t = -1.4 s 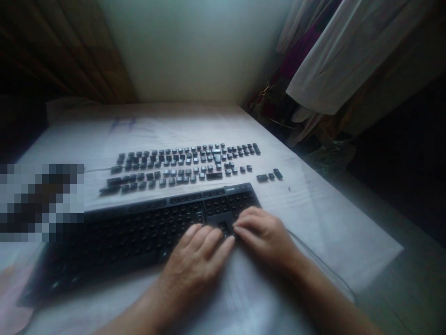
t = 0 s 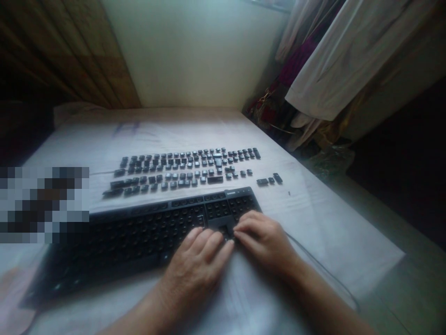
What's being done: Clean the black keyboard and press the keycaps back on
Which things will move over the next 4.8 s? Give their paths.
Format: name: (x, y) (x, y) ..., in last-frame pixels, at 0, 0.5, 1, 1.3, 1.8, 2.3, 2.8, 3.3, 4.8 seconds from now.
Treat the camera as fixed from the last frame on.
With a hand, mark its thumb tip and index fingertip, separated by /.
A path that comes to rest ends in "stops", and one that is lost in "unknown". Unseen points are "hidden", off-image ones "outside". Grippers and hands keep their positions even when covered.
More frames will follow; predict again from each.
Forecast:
wide black keycap: (262, 182) (262, 182) (262, 182) (262, 182) (262, 182) (262, 182) (262, 180) (262, 196) (247, 235)
left hand: (223, 258)/(234, 245) (223, 259)/(234, 245) (219, 257)/(231, 246) (206, 253)/(216, 238) (204, 253)/(214, 237) (203, 254)/(212, 238) (203, 252)/(214, 237) (203, 251)/(214, 237) (240, 258)/(246, 238)
right hand: (238, 228)/(235, 235) (238, 228)/(235, 235) (239, 229)/(236, 236) (239, 229)/(236, 236) (241, 231)/(241, 238) (268, 184)/(261, 180) (263, 183)/(260, 181) (261, 200)/(255, 195) (251, 234)/(242, 231)

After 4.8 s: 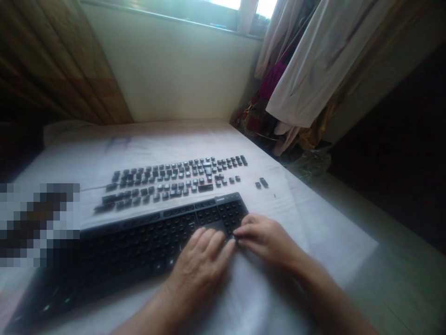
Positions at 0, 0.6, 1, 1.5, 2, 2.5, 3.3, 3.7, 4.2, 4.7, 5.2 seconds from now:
small square black keycap: (258, 185) (258, 185) (258, 185) (258, 185) (258, 185) (258, 185) (257, 182) (252, 185) (253, 228) (248, 234) (248, 233)
left hand: (230, 261)/(235, 242) (229, 259)/(235, 243) (228, 259)/(234, 245) (227, 260)/(233, 245) (225, 258)/(233, 243) (223, 254)/(231, 244) (223, 259)/(233, 244) (224, 261)/(234, 247) (231, 265)/(239, 253) (239, 256)/(245, 242) (238, 251)/(248, 238)
right hand: (241, 238)/(232, 236) (241, 234)/(238, 239) (241, 234)/(237, 239) (241, 234)/(237, 238) (268, 163)/(266, 165) (261, 181)/(258, 181) (258, 186)/(252, 183) (253, 189)/(248, 186) (255, 235)/(250, 230) (251, 237)/(247, 234) (249, 237)/(246, 234)

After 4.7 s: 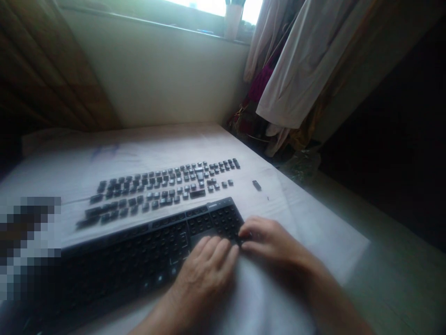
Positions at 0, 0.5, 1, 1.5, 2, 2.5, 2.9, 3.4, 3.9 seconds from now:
left hand: (232, 266)/(238, 250) (232, 261)/(241, 246) (235, 258)/(242, 245) (234, 259)/(240, 247) (233, 259)/(241, 246) (231, 259)/(240, 246) (229, 258)/(237, 248) (180, 273)/(198, 257) (176, 278)/(187, 256)
right hand: (245, 244)/(240, 241) (243, 244)/(239, 241) (243, 237)/(238, 240) (242, 238)/(238, 244) (244, 224)/(242, 226) (242, 217)/(237, 220) (242, 217)/(238, 225) (255, 184)/(255, 184) (256, 186)/(258, 183)

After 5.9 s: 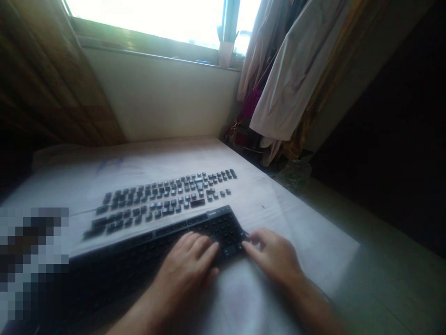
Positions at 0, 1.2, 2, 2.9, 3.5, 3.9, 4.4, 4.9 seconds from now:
left hand: (213, 263)/(218, 247) (238, 253)/(238, 232) (239, 252)/(239, 232) (235, 250)/(233, 230) (242, 251)/(240, 231) (240, 246)/(240, 230) (238, 242)/(241, 231) (238, 243)/(242, 231)
right hand: (247, 242)/(249, 243) (247, 244)/(244, 241) (248, 244)/(241, 234) (253, 233)/(248, 236) (253, 240)/(247, 241) stops

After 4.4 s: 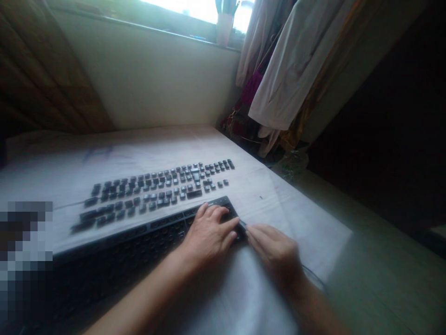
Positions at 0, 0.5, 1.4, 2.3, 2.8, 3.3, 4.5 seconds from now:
left hand: (235, 233)/(239, 221) (236, 233)/(239, 221) (237, 235)/(238, 223) (236, 236)/(238, 223) (236, 236)/(237, 223) (226, 226)/(226, 220) (114, 296)/(125, 235)

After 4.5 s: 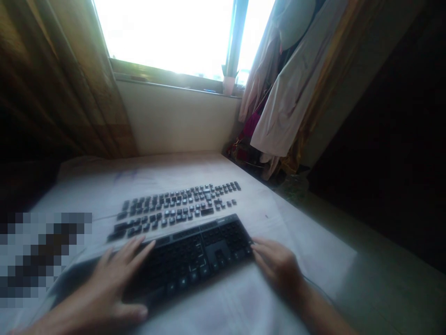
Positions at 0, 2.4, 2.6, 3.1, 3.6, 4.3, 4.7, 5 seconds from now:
wide black shift keycap: (116, 235) (115, 240) (113, 252) (105, 257) (110, 254) (125, 305) (121, 306) (126, 303)
left hand: (138, 304)/(151, 245) (107, 248)/(113, 235) (109, 246)/(115, 242) (101, 264)/(110, 256) (105, 257)/(112, 255) (114, 313)/(119, 313) (106, 319)/(115, 310) (107, 318)/(125, 300)

